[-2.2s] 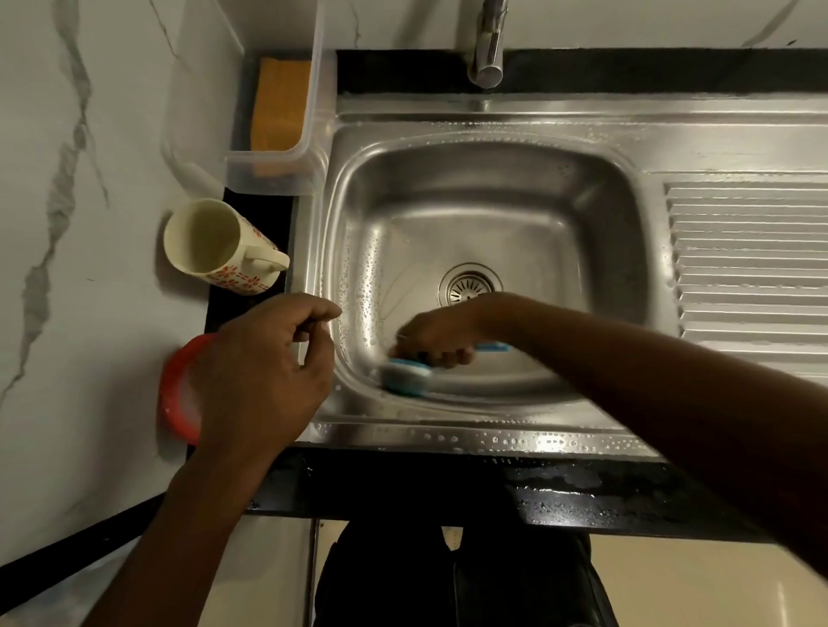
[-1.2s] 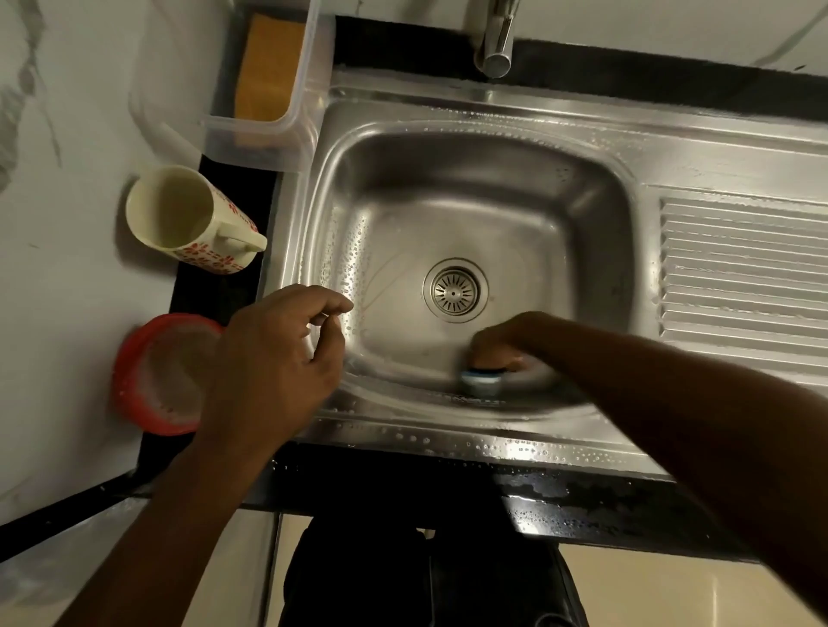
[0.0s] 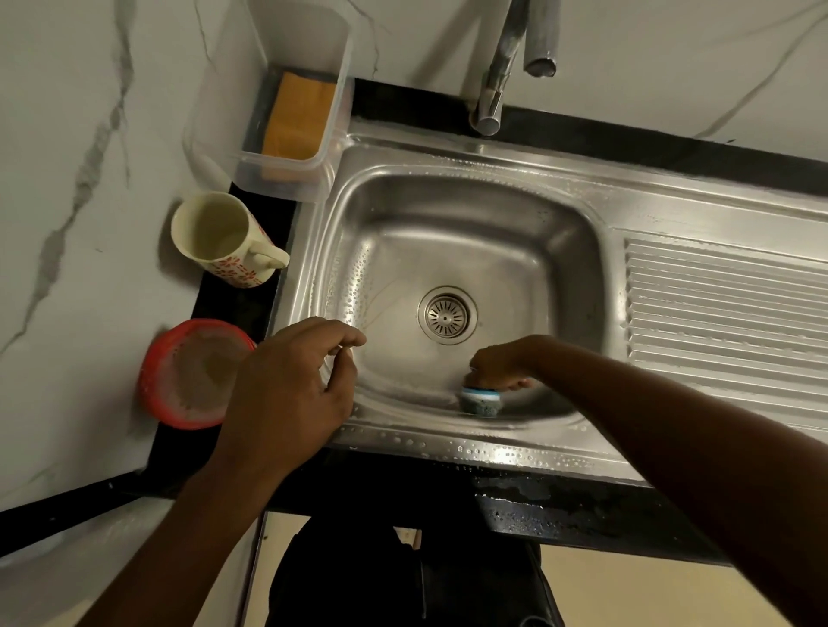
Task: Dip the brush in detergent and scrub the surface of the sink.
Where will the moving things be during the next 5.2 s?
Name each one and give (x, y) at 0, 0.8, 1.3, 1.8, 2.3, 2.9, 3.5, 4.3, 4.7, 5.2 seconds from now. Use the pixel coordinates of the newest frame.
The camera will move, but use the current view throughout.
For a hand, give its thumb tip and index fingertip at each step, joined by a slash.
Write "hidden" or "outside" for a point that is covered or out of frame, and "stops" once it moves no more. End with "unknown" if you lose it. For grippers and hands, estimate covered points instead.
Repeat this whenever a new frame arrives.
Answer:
blue scrub brush: (481, 396) (472, 393) (507, 394) (526, 390) (477, 394) (465, 392) (303, 336) (188, 382) (226, 339) (467, 278)
left hand: (349, 351)/(362, 337) (385, 371)/(398, 354) (421, 384)/(430, 369) (419, 401)/(424, 383) (418, 403)/(424, 387) (391, 397)/(401, 380) (245, 428)/(253, 406) (157, 505)/(162, 505) (173, 468)/(175, 465) (346, 367)/(359, 357)
right hand: (467, 379)/(491, 390) (460, 382)/(482, 382) (512, 389)/(520, 393) (525, 387)/(526, 379) (468, 382)/(488, 389) (453, 378)/(480, 382) (291, 324)/(324, 320) (192, 386)/(180, 358) (218, 348)/(227, 325) (462, 294)/(453, 256)

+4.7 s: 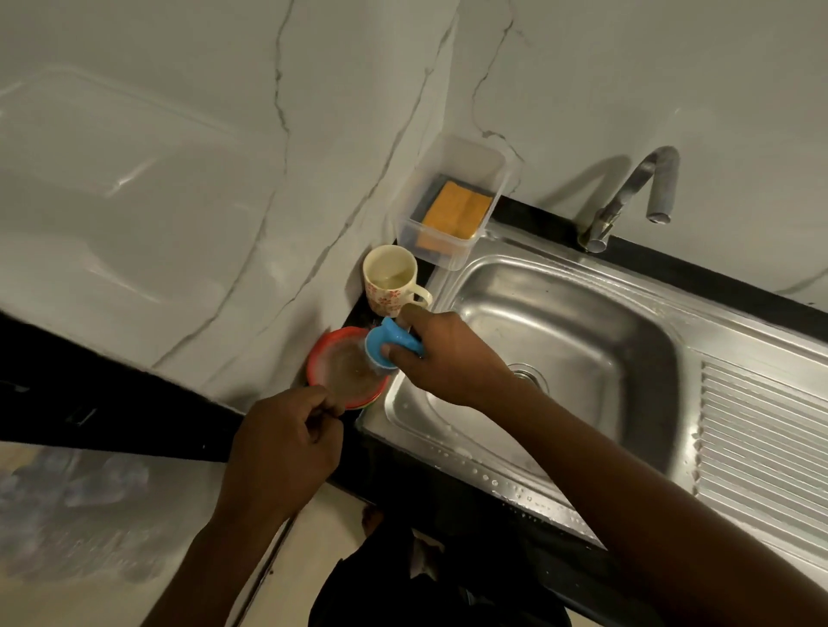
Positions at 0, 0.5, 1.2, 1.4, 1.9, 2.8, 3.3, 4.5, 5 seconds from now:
blue scrub brush: (393, 343) (561, 353) (615, 336) (519, 282) (532, 295) (573, 337) (522, 314) (495, 300) (485, 298)
left hand: (333, 422)/(340, 418) (469, 387)/(479, 383) (514, 396)/(522, 392) (516, 397)/(524, 393) (512, 396)/(522, 393) (502, 376)/(511, 372) (501, 382)/(508, 379) (479, 390)/(490, 385) (481, 387)/(491, 384)
right hand: (387, 347)/(395, 334) (554, 364)/(553, 333) (608, 355)/(627, 348) (521, 306)/(516, 293) (536, 315)/(530, 301) (565, 354)/(571, 337) (528, 326)/(508, 317) (495, 302)/(502, 297) (491, 290)/(486, 287)

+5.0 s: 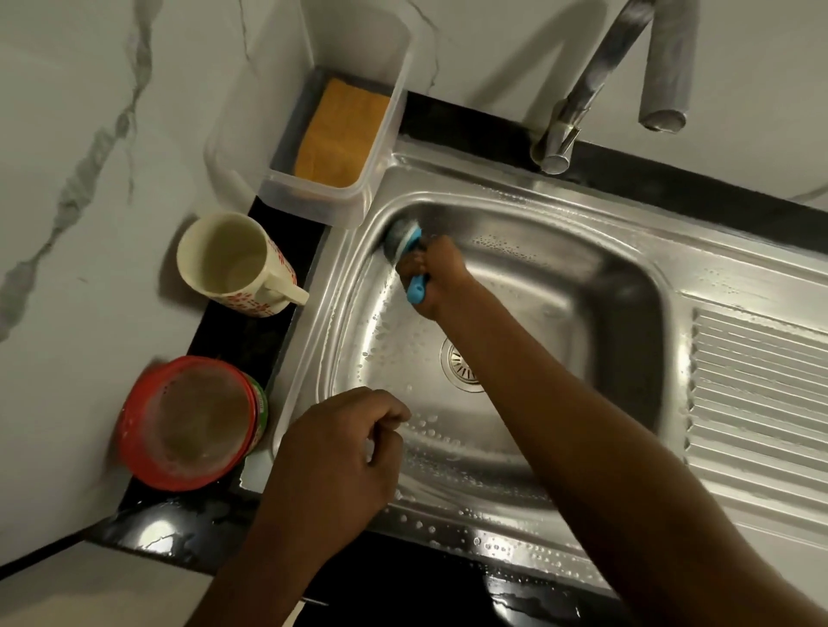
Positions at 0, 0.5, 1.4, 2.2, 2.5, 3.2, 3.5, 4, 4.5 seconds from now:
blue scrub brush: (410, 256) (409, 259) (578, 320) (630, 309) (630, 424) (609, 314) (588, 455) (611, 350) (592, 424)
left hand: (395, 423)/(408, 416) (400, 435)/(418, 425) (429, 452)/(447, 445) (451, 462)/(467, 457) (446, 461)/(463, 456) (457, 459)/(475, 454) (449, 458)/(467, 449) (450, 468)/(469, 463) (478, 465)/(496, 459)
right hand: (418, 243)/(408, 242) (417, 250)/(413, 254) (590, 318)/(603, 316) (596, 337)/(586, 330) (615, 431)/(632, 405) (636, 309)/(631, 305) (599, 471)/(598, 437) (571, 388)/(567, 378) (582, 438)/(603, 417)

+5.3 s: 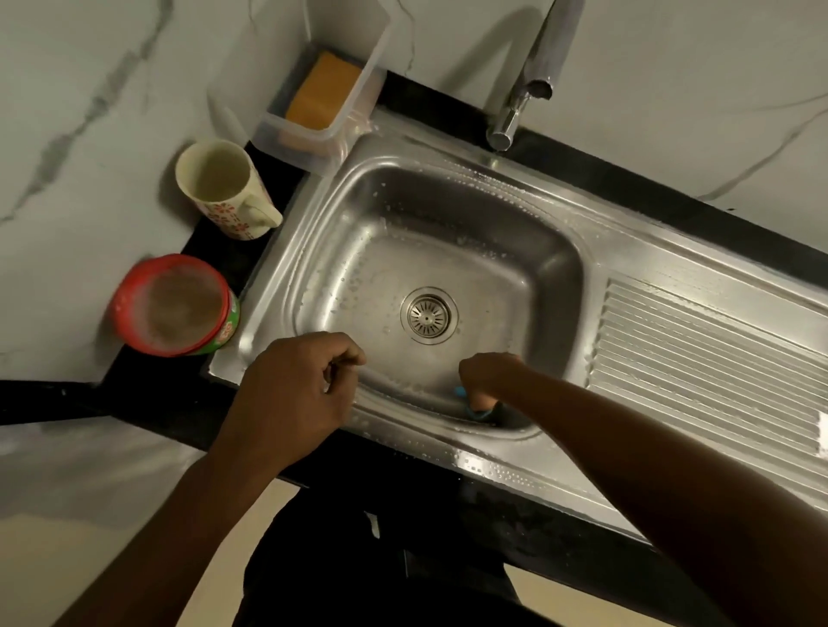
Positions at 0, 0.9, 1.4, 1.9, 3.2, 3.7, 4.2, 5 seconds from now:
blue scrub brush: (476, 405) (157, 290) (154, 309) (228, 265) (468, 330) (473, 299) (478, 268) (406, 257)
left hand: (350, 366)/(365, 361) (137, 380)/(144, 366) (110, 386)/(118, 375) (188, 347)/(193, 333) (355, 340)/(371, 342) (360, 327)/(374, 328) (356, 332)/(372, 331) (345, 328)/(358, 328)
right hand: (479, 403)/(474, 384) (157, 299)/(150, 260) (153, 317)/(149, 275) (223, 273)/(229, 232) (461, 335)/(474, 333) unknown

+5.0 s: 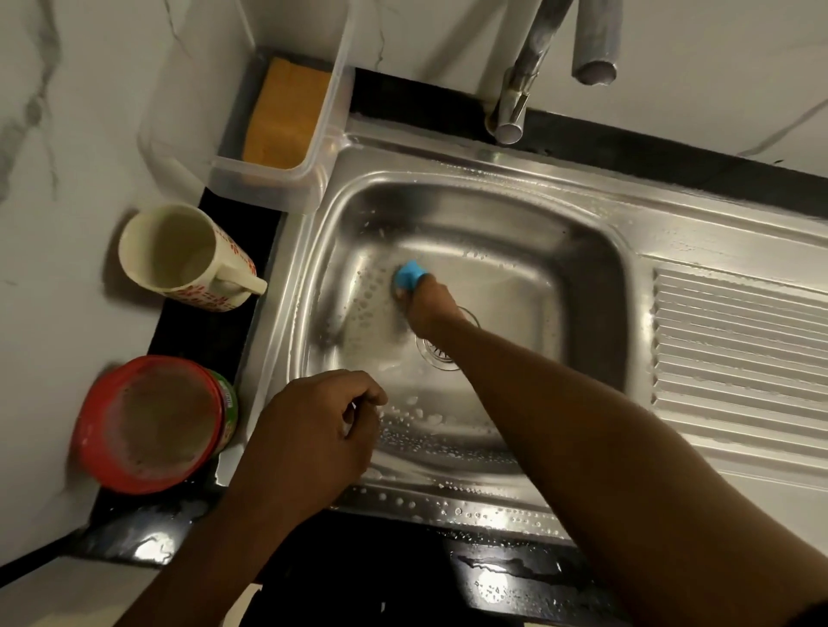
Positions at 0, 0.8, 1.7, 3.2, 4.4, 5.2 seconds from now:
blue scrub brush: (411, 278) (375, 261) (362, 352) (488, 412) (507, 334) (499, 295)
left hand: (369, 404)/(385, 402) (353, 405)/(367, 402) (361, 409)/(376, 408) (389, 414)/(407, 413) (390, 397)/(406, 395) (368, 388)/(385, 386)
right hand: (408, 294)/(416, 293) (371, 272)/(375, 263) (359, 366)/(373, 351) (487, 418)/(494, 414) (492, 335)/(501, 341) (487, 302)/(491, 309)

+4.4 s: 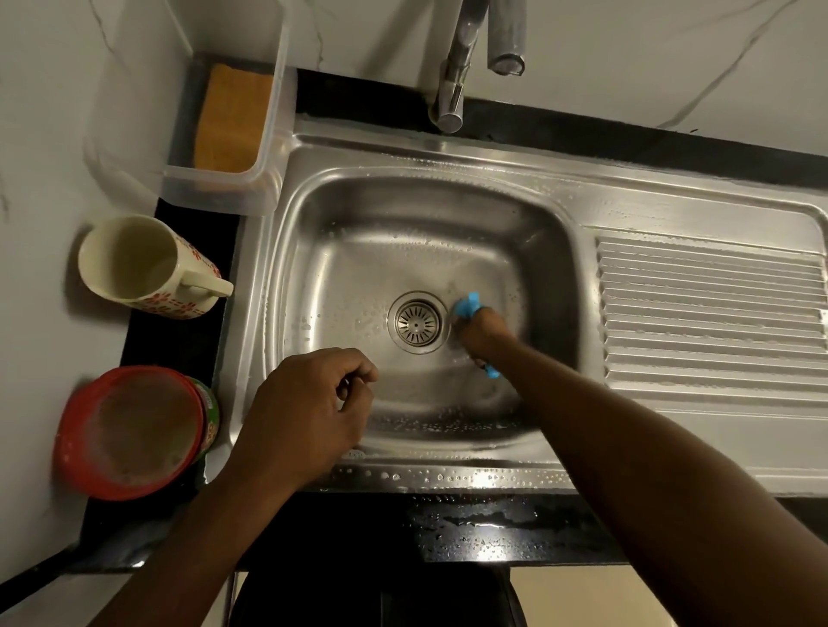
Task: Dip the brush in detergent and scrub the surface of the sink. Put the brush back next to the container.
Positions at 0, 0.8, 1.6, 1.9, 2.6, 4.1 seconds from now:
blue scrub brush: (471, 313) (459, 276) (511, 378) (538, 453) outside outside
left hand: (364, 379)/(378, 375) (342, 373)/(358, 369) (315, 426)/(338, 424) (316, 491)/(337, 483) outside (110, 511)/(115, 507)
right hand: (458, 315)/(468, 320) (451, 285)/(455, 291) (506, 318)/(479, 347) (496, 385)/(503, 407) (277, 590)/(275, 575) (163, 392)/(170, 376)

